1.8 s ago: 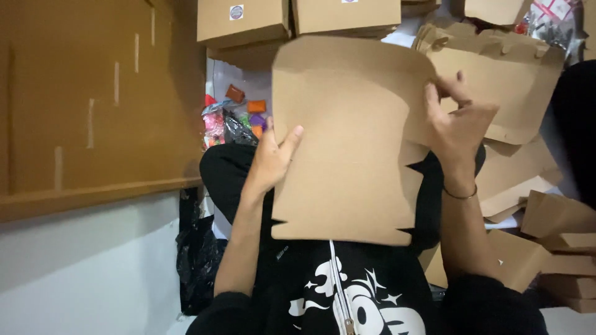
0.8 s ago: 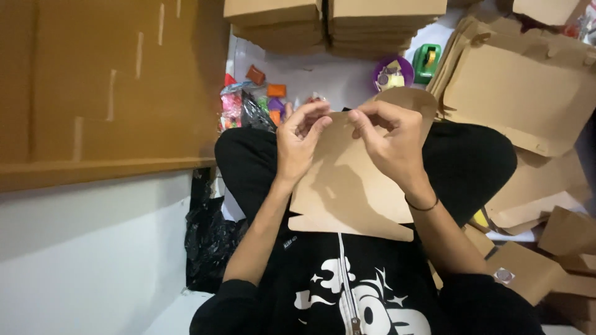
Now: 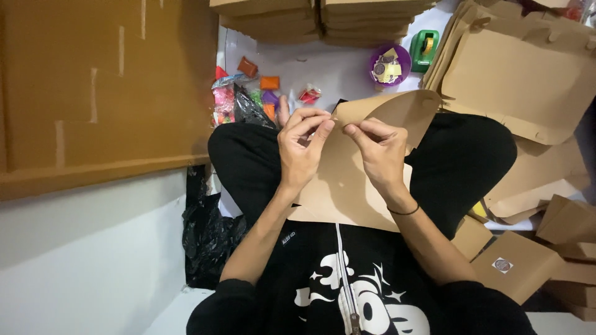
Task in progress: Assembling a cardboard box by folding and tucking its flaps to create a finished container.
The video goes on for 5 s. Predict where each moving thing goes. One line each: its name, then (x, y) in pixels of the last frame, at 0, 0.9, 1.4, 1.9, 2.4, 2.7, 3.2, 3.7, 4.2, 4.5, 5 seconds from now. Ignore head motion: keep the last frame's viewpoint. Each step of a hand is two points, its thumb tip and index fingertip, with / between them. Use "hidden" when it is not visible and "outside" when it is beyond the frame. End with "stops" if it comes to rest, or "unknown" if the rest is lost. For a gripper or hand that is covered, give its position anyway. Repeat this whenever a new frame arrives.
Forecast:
left hand: (335, 120)/(334, 116) (338, 128)/(333, 119) (341, 129)/(338, 122) (343, 135)/(338, 128) (341, 137)/(339, 129) (336, 135)/(336, 131) (342, 133)/(337, 125) (348, 134)/(342, 124) (337, 128)/(332, 109) (340, 127)/(336, 113) (340, 124)/(339, 125)
right hand: (346, 126)/(347, 129) (342, 127)/(343, 135) (347, 128)/(346, 129) (344, 132)/(346, 135) (344, 136)/(349, 136) (338, 137)/(344, 137) (343, 133)/(343, 129) (347, 132)/(350, 128) (345, 123)/(345, 131) (349, 117)/(345, 127) (347, 114)/(346, 121)

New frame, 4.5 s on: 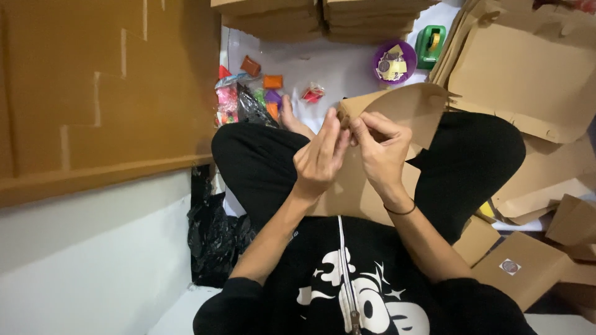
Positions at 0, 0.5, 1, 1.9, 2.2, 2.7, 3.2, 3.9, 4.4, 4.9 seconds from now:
brown cardboard box blank: (352, 166) (353, 167) (352, 175) (351, 167) (348, 169) (347, 171) (346, 177) (360, 158) (363, 160) (362, 128)
left hand: (342, 129)/(337, 115) (342, 125)/(340, 126) (338, 128)/(333, 124) (347, 130)/(341, 111) (342, 126)/(337, 109) (331, 130)/(332, 113) (332, 128)/(333, 107) (296, 118)/(297, 102) (300, 109)/(310, 74) (279, 58)/(263, 53)
right hand: (351, 118)/(347, 128) (349, 115)/(348, 122) (347, 124)/(345, 128) (349, 120)/(345, 125) (347, 122)/(343, 126) (344, 119)/(339, 123) (344, 122)/(338, 123) (414, 136)/(434, 136) (439, 100)/(423, 116) (482, 132)/(434, 75)

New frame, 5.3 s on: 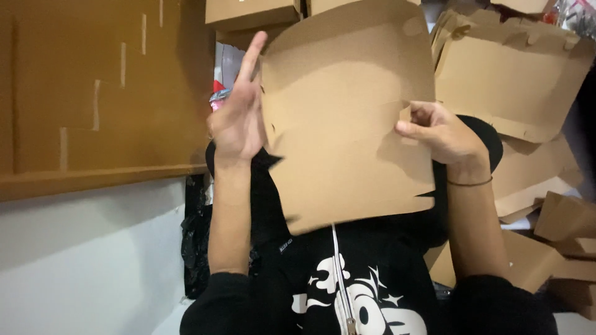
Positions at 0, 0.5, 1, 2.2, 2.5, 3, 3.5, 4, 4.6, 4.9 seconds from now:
brown cardboard box blank: (349, 119) (357, 119) (348, 116) (350, 72) (361, 79) (368, 90) (351, 68) (350, 63) (345, 57) (342, 57)
left hand: (249, 90)/(264, 36) (271, 142)/(296, 121) (311, 117)/(309, 124) (277, 101)/(288, 86) (280, 121)/(297, 105) (304, 127)/(276, 103) (286, 105)/(292, 101) (294, 117)/(302, 114) (298, 113)/(309, 112) (303, 124)/(308, 127)
right hand: (396, 126)/(407, 134) (406, 120)/(407, 118) (400, 112)/(397, 128) (399, 87)/(394, 88) (469, 75)/(413, 80) (426, 105)/(408, 85) (403, 113)/(390, 104) (447, 125)/(411, 133) (390, 111)/(405, 126) (408, 97)/(404, 106)

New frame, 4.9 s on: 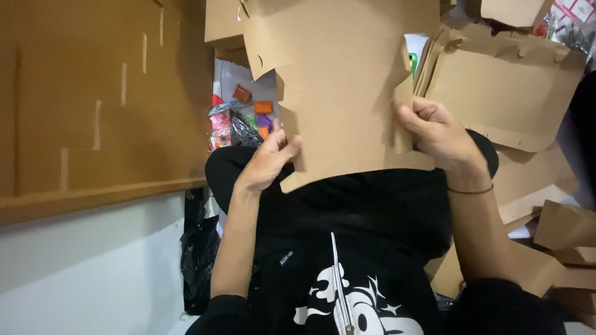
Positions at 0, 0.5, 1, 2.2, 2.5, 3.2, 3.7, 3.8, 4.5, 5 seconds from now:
brown cardboard box blank: (340, 74) (343, 86) (347, 77) (285, 109) (320, 129) (330, 140) (334, 144) (334, 144) (342, 156) (343, 157)
left hand: (302, 139)/(307, 142) (296, 114)/(306, 126) (300, 146)/(296, 164) (310, 155)/(317, 151) (345, 200)/(333, 179) (317, 91)/(318, 73) (298, 98)/(290, 94) (297, 104)/(281, 88) (299, 90)/(305, 85) (304, 91)/(308, 97)
right hand: (405, 112)/(402, 120) (400, 102)/(400, 115) (395, 88)/(391, 97) (403, 97)/(407, 72) (375, 102)/(375, 89) (341, 95)/(356, 82) (391, 85)/(382, 93) (389, 82)/(386, 87) (414, 89)/(381, 72) (379, 78)/(377, 79)

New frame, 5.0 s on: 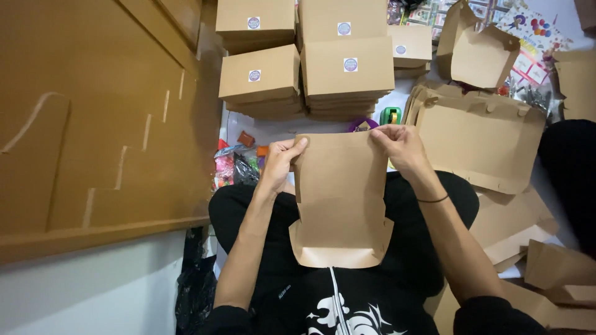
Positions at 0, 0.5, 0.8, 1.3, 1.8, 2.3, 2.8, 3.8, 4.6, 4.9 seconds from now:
left hand: (306, 140)/(309, 145) (300, 141)/(305, 144) (291, 144)/(292, 140) (361, 132)/(352, 132) (359, 153)/(360, 149) (362, 157)/(362, 159) (363, 160)/(365, 159) (354, 155)/(356, 155) (355, 156)/(352, 155) (355, 157)/(357, 154)
right hand: (370, 131)/(368, 132) (366, 131)/(361, 132) (367, 156)/(375, 141) (379, 154)/(379, 149) (379, 153)/(375, 153) (371, 154)/(367, 157) (373, 153)/(368, 158) (356, 161)/(380, 144) (363, 158)/(374, 151) (370, 155)/(368, 156)

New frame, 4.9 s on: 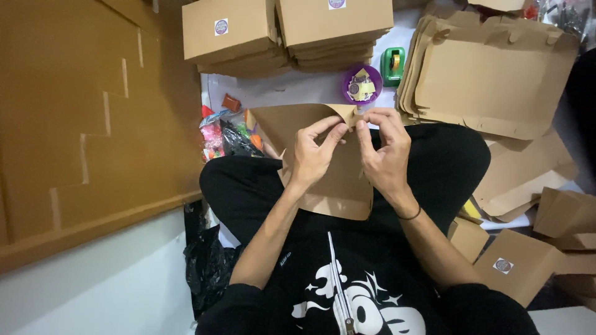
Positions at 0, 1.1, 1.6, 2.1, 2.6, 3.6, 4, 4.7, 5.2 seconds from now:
brown cardboard box blank: (333, 167) (334, 168) (339, 173) (337, 176) (303, 167) (332, 161) (322, 165) (311, 175) (309, 177)
left hand: (345, 124)/(347, 120) (358, 129)/(356, 122) (353, 138)/(353, 139) (335, 135)/(342, 134) (346, 128)/(348, 122) (293, 135)/(287, 123) (290, 137)/(284, 126) (284, 144)/(285, 141) (291, 147)/(286, 140)
right hand: (361, 121)/(359, 122) (361, 124)/(358, 125) (362, 128)/(359, 131) (343, 133)/(356, 116) (345, 130)/(350, 114) (403, 118)/(398, 102) (323, 133)/(320, 131) (301, 136)/(304, 127) (302, 149)/(300, 149)

